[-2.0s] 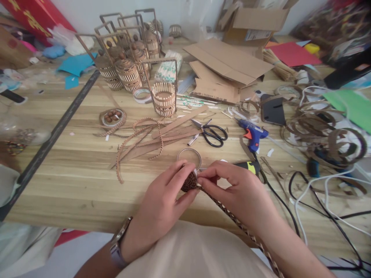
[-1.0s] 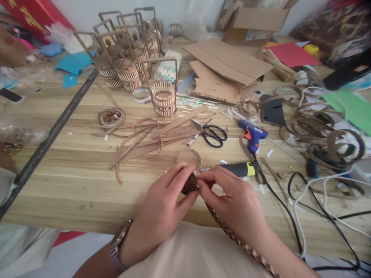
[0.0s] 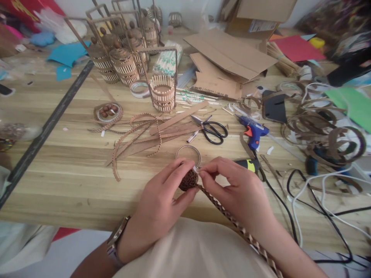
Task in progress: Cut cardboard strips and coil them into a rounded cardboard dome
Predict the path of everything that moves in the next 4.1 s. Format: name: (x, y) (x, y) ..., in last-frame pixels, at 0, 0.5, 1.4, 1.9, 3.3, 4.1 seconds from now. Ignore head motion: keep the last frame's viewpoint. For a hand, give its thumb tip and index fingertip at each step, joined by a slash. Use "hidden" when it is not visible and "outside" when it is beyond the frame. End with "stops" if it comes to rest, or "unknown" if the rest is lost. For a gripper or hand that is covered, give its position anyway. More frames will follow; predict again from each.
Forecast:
coiled corrugated cardboard disc: (188, 180) (186, 178) (194, 188) (201, 194) (202, 189) (200, 187)
left hand: (190, 183)/(197, 164) (186, 186)/(189, 163) (195, 196)/(201, 172) (198, 200)/(208, 179) (192, 190)/(206, 175) (188, 188)/(206, 179)
right hand: (206, 170)/(202, 179) (277, 160)/(278, 164) (220, 193)/(219, 195) (213, 186)/(215, 189) (207, 185)/(212, 198) (203, 184)/(209, 195)

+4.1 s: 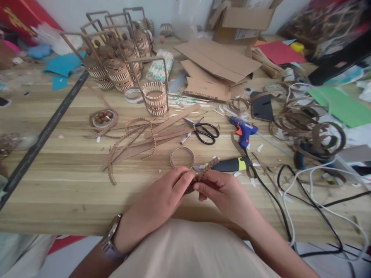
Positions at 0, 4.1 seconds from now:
coiled corrugated cardboard disc: (192, 185) (186, 166)
right hand: (195, 183)/(201, 193) (196, 174)/(201, 183)

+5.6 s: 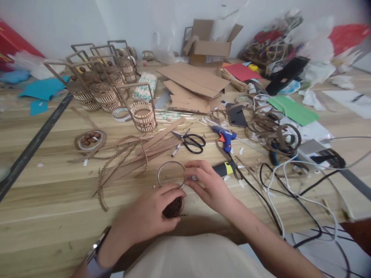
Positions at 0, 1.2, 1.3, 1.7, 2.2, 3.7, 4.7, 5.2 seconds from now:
coiled corrugated cardboard disc: (173, 207) (180, 203) (181, 208) (180, 211) (180, 212) (168, 188) (174, 191) (178, 192)
thin roll of double-sided tape: (172, 175) (170, 174) (173, 176) (175, 177) (176, 176) (178, 166) stops
left hand: (172, 214)/(187, 198) (173, 209)/(188, 190) (175, 213)/(190, 194) (180, 221)/(192, 198) (182, 224)/(192, 198) (175, 195)/(174, 175) (183, 199)/(181, 177) (186, 201)/(184, 176)
right hand: (188, 179)/(182, 177) (192, 175)/(189, 178) (193, 177)/(190, 180) (192, 180)/(192, 181) (194, 176)/(193, 179) (187, 184)/(194, 150) (200, 181)/(192, 176) (188, 183)/(184, 183)

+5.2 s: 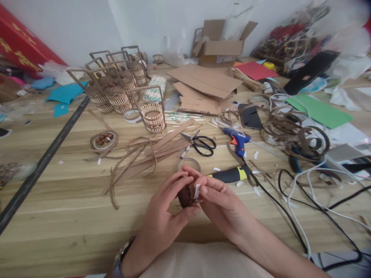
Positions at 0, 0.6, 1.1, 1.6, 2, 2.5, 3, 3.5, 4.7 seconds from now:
coiled corrugated cardboard disc: (188, 196) (188, 197) (188, 200) stops
small white piece of tape: (197, 192) (195, 193) (196, 193) (198, 197) (199, 201) (198, 197) (196, 195) hidden (197, 194)
left hand: (197, 206)/(194, 179) (199, 208)/(194, 179) (200, 209)/(194, 180) (203, 216)/(190, 180) (203, 217)/(192, 183) (198, 210)/(196, 184) (194, 205)/(194, 183) stops
right hand: (200, 187)/(195, 186) (195, 190)/(195, 189) (194, 195)/(192, 190) (196, 203)/(196, 176) (197, 206)/(194, 195) (203, 191)/(201, 193) (203, 201)/(193, 199) (204, 200)/(192, 196) (204, 200)/(200, 206)

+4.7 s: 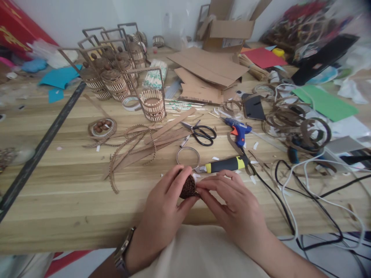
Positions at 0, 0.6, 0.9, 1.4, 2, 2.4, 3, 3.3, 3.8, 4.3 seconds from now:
coiled corrugated cardboard disc: (188, 187) (189, 190) (186, 187) (189, 187) (188, 190) (188, 191) (188, 189) (189, 190) (193, 191) (194, 200)
small white piece of tape: (196, 179) (197, 181) (196, 186) (207, 174) (219, 162) (226, 162) (235, 163) stops
left hand: (192, 189)/(192, 170) (192, 191)/(193, 171) (188, 189)/(190, 170) (186, 188)/(192, 171) (189, 193)/(193, 174) (191, 194)/(193, 174) (189, 193)/(192, 173) (191, 194)/(195, 174) (193, 197)/(198, 177) (203, 210)/(204, 189)
right hand: (202, 185)/(198, 190) (204, 184)/(199, 191) (203, 187)/(196, 190) (203, 186)/(200, 195) (227, 164)/(226, 169) (249, 159)/(245, 158) (213, 205)/(213, 201) (213, 192)/(206, 199) (211, 189)/(206, 198) (201, 195)/(216, 193)

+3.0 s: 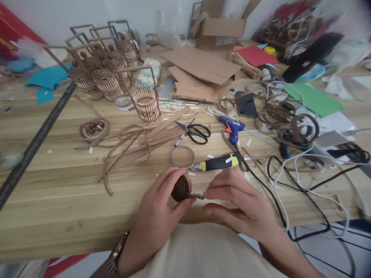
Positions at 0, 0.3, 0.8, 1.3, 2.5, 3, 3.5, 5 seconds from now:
coiled corrugated cardboard disc: (181, 188) (183, 189) (186, 190) (187, 198) (166, 195) (175, 186) (181, 192) (178, 185)
narrow brown cardboard strip: hidden hidden hidden hidden (151, 152) (178, 160) (227, 175) (212, 161)
left hand: (184, 192)/(185, 171) (185, 193)/(188, 172) (188, 195)/(192, 176) (196, 208)/(197, 187) (177, 208)/(173, 176) (171, 181)/(187, 178) (178, 187)/(191, 201) (188, 188)/(181, 169)
right hand: (206, 202)/(205, 199) (206, 190)/(198, 197) (204, 187)/(199, 196) (194, 194)/(209, 190) (155, 152)/(157, 155) (205, 173)/(187, 156) (190, 189)/(175, 184) (197, 192)/(188, 192)

